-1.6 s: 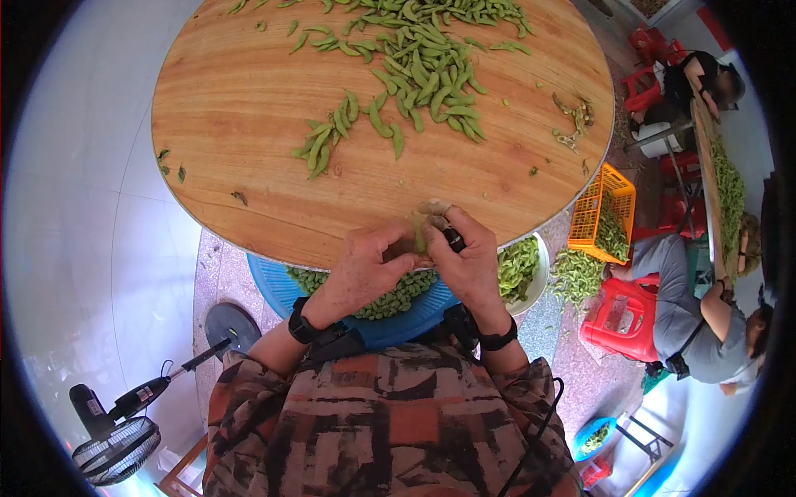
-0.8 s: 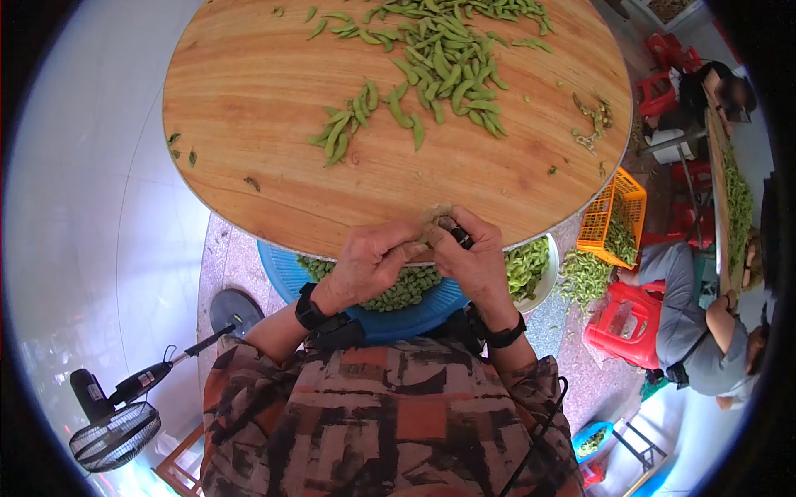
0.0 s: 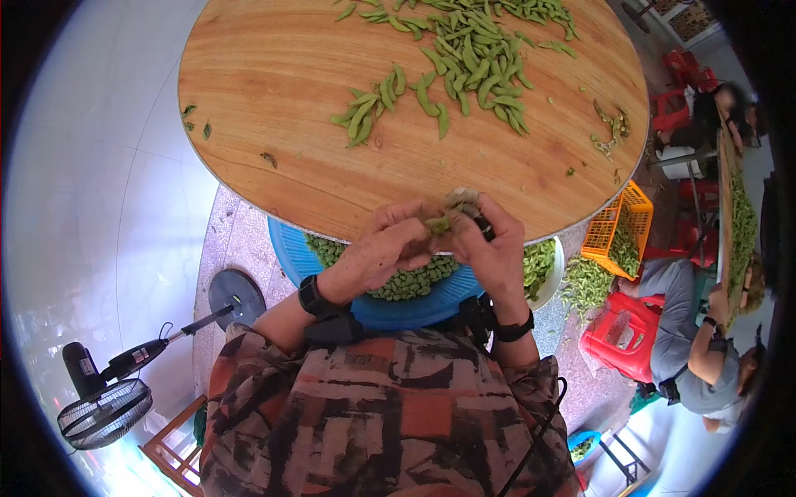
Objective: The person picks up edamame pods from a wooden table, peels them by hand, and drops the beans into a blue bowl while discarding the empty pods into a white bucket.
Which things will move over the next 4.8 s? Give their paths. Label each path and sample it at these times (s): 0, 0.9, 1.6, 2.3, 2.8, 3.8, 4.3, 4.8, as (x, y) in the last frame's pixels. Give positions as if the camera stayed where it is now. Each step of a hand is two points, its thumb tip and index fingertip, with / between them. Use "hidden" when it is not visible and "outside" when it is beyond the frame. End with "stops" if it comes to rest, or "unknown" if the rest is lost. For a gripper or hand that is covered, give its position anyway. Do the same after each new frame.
green edamame pod: (358, 118) (370, 129) (447, 202) (448, 213) (438, 195) hidden hidden hidden
green edamame pod: (363, 130) (363, 130) (363, 130) (363, 130) (363, 130) (344, 107) (481, 181) (486, 209)
small black peeling tool: (484, 226) (514, 220) (483, 219) (482, 230) (511, 233) (562, 237) (496, 217) (483, 222)
left hand: (426, 227)/(444, 218) (363, 137)/(364, 119) (434, 216)/(431, 205) (444, 211)/(450, 201) (437, 199)/(457, 187) (342, 119)/(339, 108) (443, 195)/(443, 193) (435, 202)/(443, 205)
right hand: (454, 217)/(450, 203) (495, 210)/(488, 192) (458, 212)/(445, 213) (467, 224)/(459, 213) (448, 211)/(447, 195) (550, 227)/(546, 207) (468, 206)/(453, 203) (478, 211)/(469, 216)

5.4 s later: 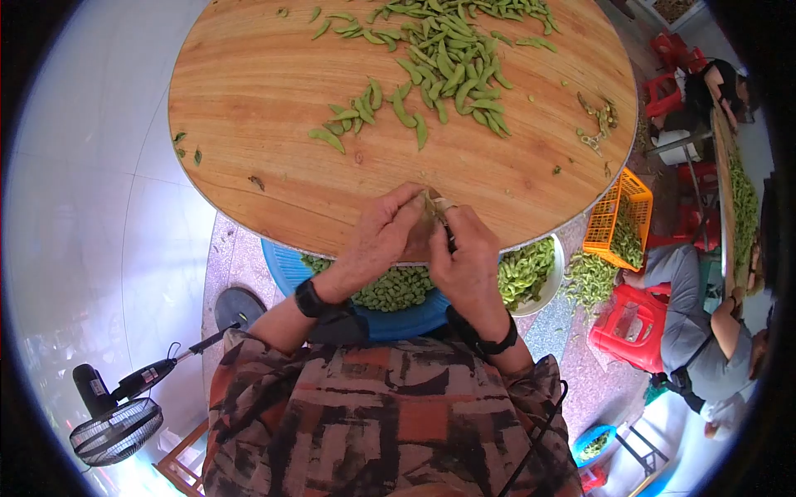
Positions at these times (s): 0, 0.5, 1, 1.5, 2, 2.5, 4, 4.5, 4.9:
green edamame pod: (328, 138) (328, 138) (328, 138) (328, 138) (411, 186) (437, 197) (430, 211) (435, 225) (481, 230)
small black peeling tool: (449, 239) (448, 243) (470, 234) (579, 261) (479, 233) (466, 229) (451, 242) (471, 247) (513, 246)
left hand: (428, 209)/(441, 210) (416, 221)/(431, 210) (413, 225)/(434, 224) (351, 206)/(370, 184) (391, 189)/(394, 188) (414, 214)/(414, 208) (416, 208)/(438, 202) (416, 234)/(441, 220) (420, 257)/(450, 245)
right hand: (439, 225)/(437, 219) (438, 228)/(437, 208) (442, 230)/(439, 243) (567, 261)/(561, 242) (457, 223)/(448, 207) (441, 220)/(430, 224) (442, 230)/(440, 217) (453, 238)/(452, 230) (490, 246)/(482, 245)

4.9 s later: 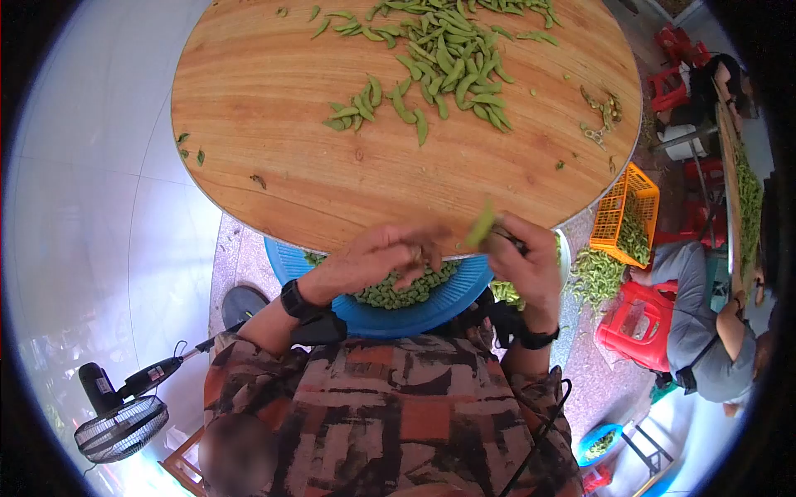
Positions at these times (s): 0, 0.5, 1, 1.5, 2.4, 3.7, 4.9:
green edamame pod: (422, 127) (423, 112) (453, 187) (447, 200) (433, 230) hidden hidden
green edamame pod: (402, 107) (402, 107) (402, 107) (402, 107) (402, 107) (447, 182) (447, 188)
small black peeling tool: (515, 242) (564, 241) (492, 206) (485, 220) (465, 244) (482, 205) (486, 219)
left hand: (419, 253)/(450, 241) (419, 127)/(410, 119) (435, 195)/(440, 195) (431, 207)/(437, 207) (421, 230)/(430, 217) (432, 197)/(431, 188) (456, 198)/(449, 205)
right hand: (491, 242)/(483, 242) (550, 230)/(546, 212) (470, 197)/(458, 186) (464, 209)/(453, 195) (455, 236)/(447, 223) (457, 195)/(444, 192) (470, 212)/(465, 203)

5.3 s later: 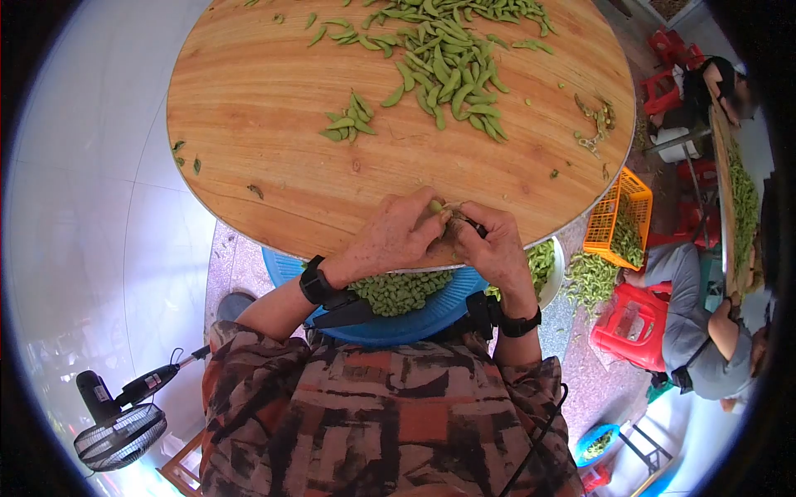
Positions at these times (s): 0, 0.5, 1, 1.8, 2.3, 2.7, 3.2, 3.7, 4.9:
green edamame pod: (438, 207) (437, 209) (438, 197) (466, 201) hidden hidden hidden hidden hidden
green edamame pod: (340, 123) (340, 123) (340, 123) (340, 123) (340, 123) (340, 122) (431, 202) (435, 217) (422, 242)
small black peeling tool: (478, 227) (468, 230) (473, 226) (481, 219) (583, 257) (561, 237) (475, 229) (478, 232) (457, 262)
left hand: (441, 217)/(436, 213) (431, 205)/(454, 198) (432, 194)/(457, 187) (453, 223)/(469, 213) (383, 280)/(406, 290) (334, 127)/(337, 111) (423, 211)/(421, 215) (418, 224)/(417, 222) (414, 237)/(433, 221)
right hand: (457, 228)/(448, 224) (453, 219)/(449, 218) (449, 217)/(448, 192) (462, 201)/(471, 185) (564, 254)/(563, 240) (543, 224)/(543, 207) (449, 217)/(436, 203) (452, 223)/(437, 213) (437, 250)/(429, 239)

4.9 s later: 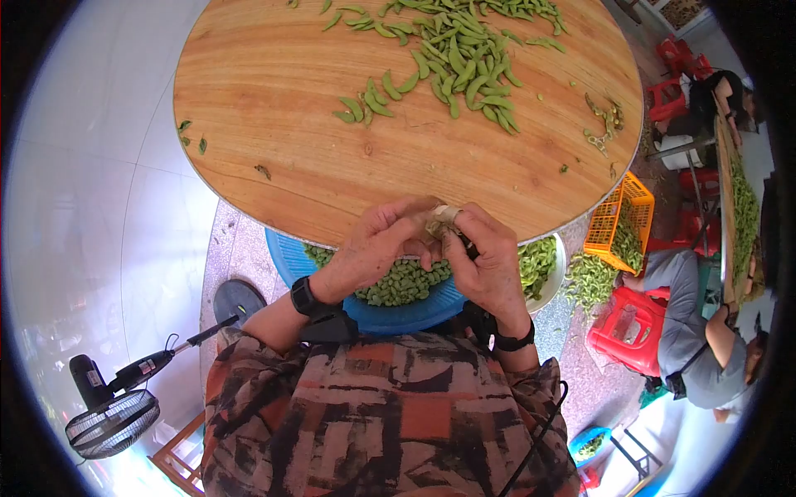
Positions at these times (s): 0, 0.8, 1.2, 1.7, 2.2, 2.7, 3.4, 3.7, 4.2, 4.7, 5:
green edamame pod: (434, 227) (512, 278) hidden hidden hidden hidden hidden hidden hidden hidden hidden
green edamame pod: (345, 117) (345, 117) (345, 117) (361, 128) (446, 193) (450, 215) (449, 203) (443, 208) (488, 226) hidden hidden
green edamame pod: (354, 108) (354, 108) (354, 108) (354, 108) (354, 108) (354, 108) (354, 108) (354, 108) (354, 108) (357, 107) (394, 130)
small black peeling tool: (470, 248) (547, 288) (581, 256) (514, 226) (484, 220) (495, 225) (482, 228) (479, 234) (526, 226) (581, 254) (534, 221)
left hand: (427, 222)/(446, 207) (398, 240)/(400, 223) (351, 189)/(359, 173) (356, 136)/(352, 133) (433, 203)/(436, 198) (438, 210)/(443, 220) (431, 202)/(442, 198) (431, 204)/(441, 197) (422, 239)/(440, 227) (343, 109)/(354, 95) (380, 138)/(388, 131)
right hand: (450, 235)/(442, 224) (525, 295)/(510, 284) (573, 255)/(567, 243) (497, 217)/(490, 200) (458, 209)/(445, 197) (467, 223)/(455, 214) (466, 208)/(464, 188) (459, 215)/(456, 198) (498, 228)/(491, 212) (566, 250)/(563, 240) (513, 208)/(505, 188)

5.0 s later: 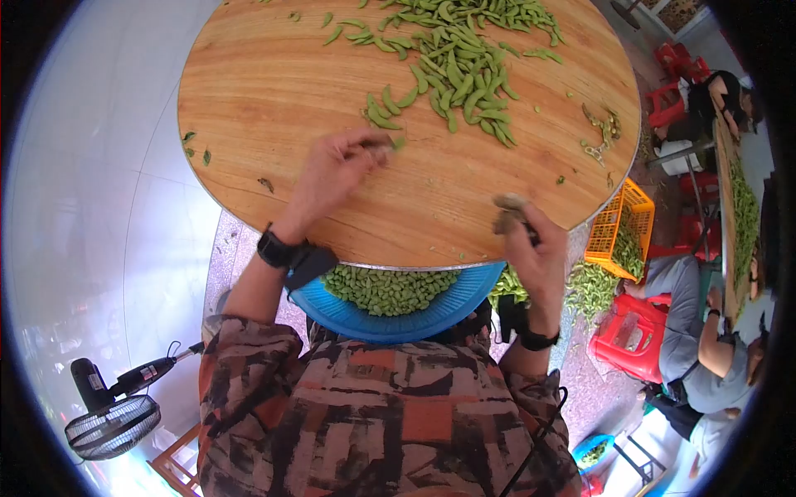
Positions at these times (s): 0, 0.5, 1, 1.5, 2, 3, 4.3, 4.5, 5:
green edamame pod: (393, 145) (447, 208) (441, 220) (437, 227) (440, 217) (438, 246) hidden hidden hidden
green edamame pod: (381, 119) (381, 119) (381, 119) (381, 119) (381, 119) (381, 119) (440, 193) (451, 201) (457, 224)
small black peeling tool: (530, 232) (485, 230) (478, 237) (479, 233) (471, 242) (482, 260) (486, 227) (488, 229) hidden
left hand: (380, 153)/(387, 146) (434, 216)/(438, 209) (445, 225)/(446, 223) (426, 219)/(438, 231) (425, 220)/(442, 208) (433, 256)/(454, 252) (422, 198)/(424, 186) (435, 212)/(437, 202) (438, 223)/(444, 219)
right hand: (509, 220)/(501, 201) (460, 219)/(449, 205) (457, 228)/(448, 218) (452, 232)/(442, 221) (457, 227)/(455, 209) (460, 252)/(452, 238) (462, 215)/(448, 201) (461, 219)/(447, 205) (474, 223)/(458, 212)

